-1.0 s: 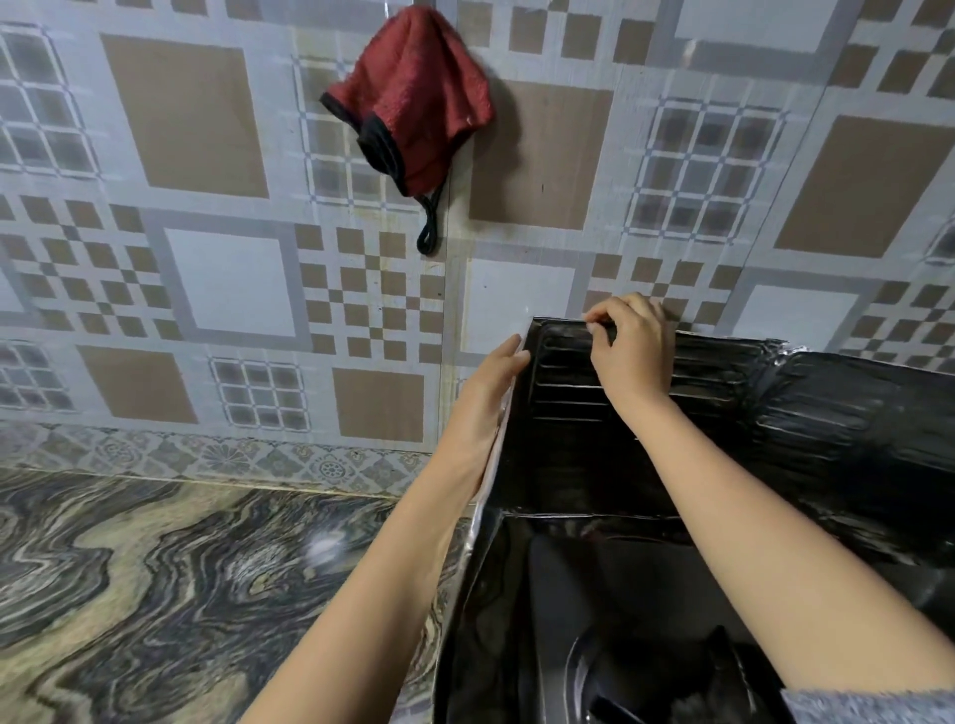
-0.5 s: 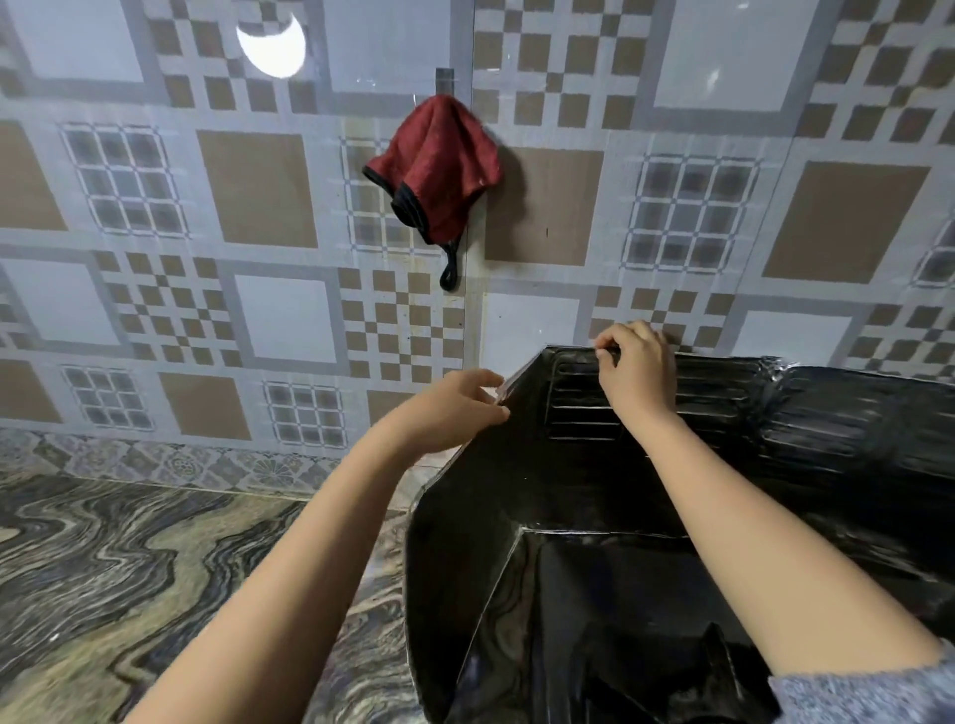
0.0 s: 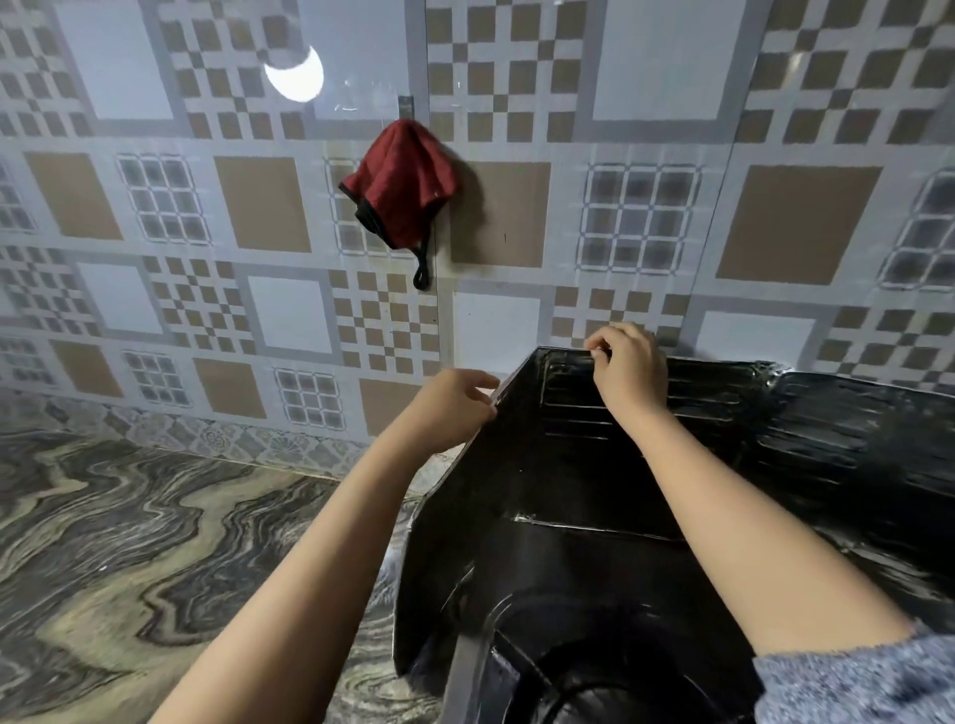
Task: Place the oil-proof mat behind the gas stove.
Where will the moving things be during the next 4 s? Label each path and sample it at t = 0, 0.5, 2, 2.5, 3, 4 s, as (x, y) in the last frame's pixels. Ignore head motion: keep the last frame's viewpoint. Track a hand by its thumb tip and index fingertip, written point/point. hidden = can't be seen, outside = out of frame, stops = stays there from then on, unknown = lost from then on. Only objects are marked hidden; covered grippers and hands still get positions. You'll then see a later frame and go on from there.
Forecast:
black folding oil-proof mat: (701, 455) (727, 456) (704, 470) (716, 475) (721, 480) (726, 478)
left hand: (495, 406)/(503, 379) (521, 401)/(521, 375) (744, 377)/(766, 367) (750, 381)/(777, 369) (758, 386)/(788, 375) (774, 385)/(801, 379)
right hand: (602, 349)/(593, 347) (614, 349)/(603, 349) (899, 390)/(877, 382) (861, 390)/(838, 388) (830, 389)/(808, 379) (836, 399)/(815, 389)

